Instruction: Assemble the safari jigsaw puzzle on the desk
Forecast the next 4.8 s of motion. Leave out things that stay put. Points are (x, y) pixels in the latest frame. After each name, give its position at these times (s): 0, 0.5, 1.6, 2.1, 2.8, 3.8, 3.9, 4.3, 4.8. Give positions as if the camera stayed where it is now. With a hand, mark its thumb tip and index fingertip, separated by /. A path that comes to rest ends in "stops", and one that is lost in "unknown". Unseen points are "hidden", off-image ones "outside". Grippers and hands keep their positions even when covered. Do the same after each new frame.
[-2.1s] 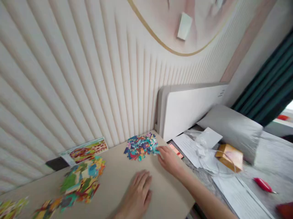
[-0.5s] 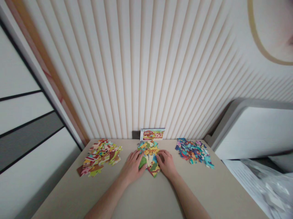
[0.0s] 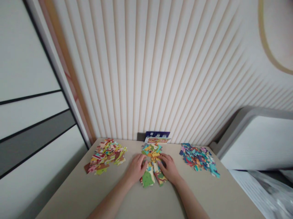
pile of safari puzzle pieces: (152, 165) (153, 168) (153, 177) (153, 184) (152, 184) (150, 188) (151, 190) (153, 190) (158, 199)
green puzzle piece: (147, 179) (148, 198) (148, 198) (148, 198) (148, 198) (144, 211) hidden hidden hidden
left hand: (146, 161)/(148, 159) (147, 162)/(147, 152) (147, 162)/(147, 154) (148, 164)/(149, 158) (151, 174)/(154, 164) (136, 206)/(144, 179) (137, 196)/(144, 179) (137, 188)/(144, 172) (139, 195)/(149, 180)
right hand: (159, 162)/(158, 157) (153, 151)/(154, 147) (149, 161)/(147, 155) (154, 166)/(152, 159) (168, 190)/(165, 178) (161, 205)/(160, 182) (164, 189)/(162, 174) (163, 181)/(162, 170) (164, 187)/(163, 171)

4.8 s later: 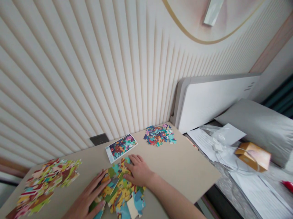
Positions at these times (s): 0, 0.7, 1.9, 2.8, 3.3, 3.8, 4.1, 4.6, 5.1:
puzzle picture booklet: (122, 147) (122, 147) (121, 152) (127, 143) (112, 169) (106, 163) (107, 162) (109, 160) (108, 160)
pile of safari puzzle pieces: (120, 192) (122, 193) (119, 204) stops
left hand: (102, 199)/(108, 180) (112, 171)/(114, 158) (112, 167)/(112, 156) (93, 180)/(97, 169) (90, 185)/(95, 180) (82, 184)/(89, 184) (73, 186)/(86, 184) (76, 184)/(88, 180) (75, 183)/(86, 179)
right hand: (123, 179)/(124, 164) (125, 173)/(126, 162) (135, 160)/(131, 153) (138, 146)/(137, 145) (126, 158)/(125, 156) (121, 166)/(124, 156) (123, 165)/(124, 157) (125, 163)/(126, 156) (122, 165)/(124, 158)

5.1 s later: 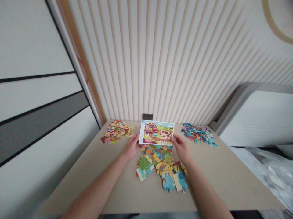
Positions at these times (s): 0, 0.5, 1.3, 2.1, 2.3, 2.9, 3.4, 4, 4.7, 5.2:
puzzle picture booklet: (157, 133) (157, 133) (158, 134) (152, 143) (154, 141) (156, 134) (157, 137) (158, 131) (159, 121) (158, 119)
left hand: (140, 136)/(143, 138) (141, 136)/(143, 139) (142, 137)/(145, 138) (141, 137)/(144, 134) (134, 132)/(137, 127) (142, 143)/(143, 137) (142, 139)/(141, 138) (149, 134)/(149, 131) (151, 123)/(149, 121) (150, 120)/(148, 119)
right hand: (172, 139)/(170, 136) (172, 140)/(172, 135) (174, 139)/(174, 136) (171, 145)/(169, 143) (170, 145)/(168, 141) (171, 141)/(172, 134) (170, 141)/(170, 142) (173, 133)/(170, 135) (171, 123)/(170, 126) (169, 122)/(169, 123)

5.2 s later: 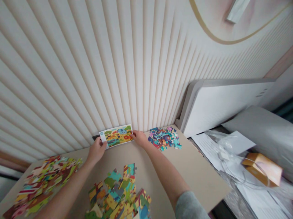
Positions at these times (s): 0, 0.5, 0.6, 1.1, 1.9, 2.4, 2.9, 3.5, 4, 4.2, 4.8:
pile of safari puzzle pieces: (118, 197) (118, 197) (118, 197) (118, 197) (113, 204) (107, 215) outside outside stops
blue puzzle piece with cream edge: outside outside outside outside outside outside (128, 211) (134, 160) (127, 169) (126, 170) (129, 164)
green puzzle piece: outside outside outside outside outside outside outside (80, 199) (91, 203) (91, 203) (89, 208)
left hand: (106, 141)/(105, 139) (108, 143)/(106, 143) (108, 143)/(106, 143) (103, 149)/(101, 143) outside/(97, 206) outside/(96, 207) outside/(98, 206) (88, 196)/(87, 182) (95, 201)/(100, 193) (94, 201)/(98, 197) (94, 202)/(97, 199)
right hand: (131, 135)/(133, 137) (134, 138)/(134, 139) (134, 138)/(135, 140) (138, 145)/(137, 142) (125, 179)/(125, 172) (126, 188)/(126, 178) (130, 216)/(130, 198) (137, 159)/(140, 152) (129, 173)/(128, 163) (127, 175)/(129, 164) (133, 163)/(135, 156)

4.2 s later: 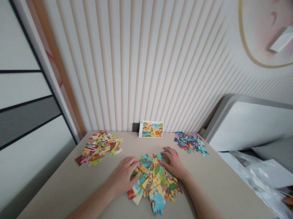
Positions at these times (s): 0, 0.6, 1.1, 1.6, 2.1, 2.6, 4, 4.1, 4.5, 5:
blue puzzle piece with cream edge: (160, 157) (165, 151) (170, 149) (168, 152) stops
green puzzle piece: (135, 173) (134, 176) hidden hidden hidden hidden hidden hidden (127, 175) (127, 175)
yellow and green puzzle piece: hidden hidden hidden (159, 173) (159, 171) (160, 158) (155, 159) (154, 159) (142, 162) (154, 152)
left hand: (137, 173)/(140, 170) (138, 172)/(140, 171) (138, 171)/(140, 173) (138, 170)/(141, 172) (138, 170)/(140, 172) (138, 171)/(142, 167) (136, 161)/(136, 156) (136, 161)/(136, 156) (134, 158)/(133, 155) (132, 155)/(132, 153)
right hand: (161, 162)/(161, 154) (169, 151)/(169, 148) (176, 147)/(175, 144) (166, 170)/(164, 161) (164, 171)/(165, 168) (167, 157)/(167, 154) (162, 160)/(160, 152) (161, 162)/(158, 154) (144, 163)/(146, 164) (161, 151)/(158, 156)

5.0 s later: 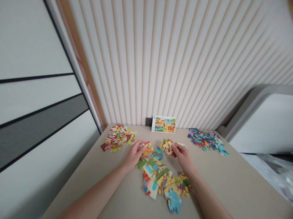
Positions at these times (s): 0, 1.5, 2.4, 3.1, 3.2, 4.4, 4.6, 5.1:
yellow and green puzzle piece: (167, 146) (154, 154) (148, 146) stops
blue, gray and yellow puzzle piece: (157, 157) hidden (158, 158) (176, 146) (176, 147) (170, 150) (174, 147) (172, 149)
left hand: (146, 146)/(145, 145) (152, 156)/(153, 149) (145, 146)/(146, 141) stops
right hand: (173, 145)/(171, 150) (158, 158)/(164, 161) (160, 162)/(160, 155) (180, 142)/(179, 142) (181, 143)/(180, 143) (173, 152)/(173, 149) (178, 145)/(177, 146) (175, 150)/(175, 147)

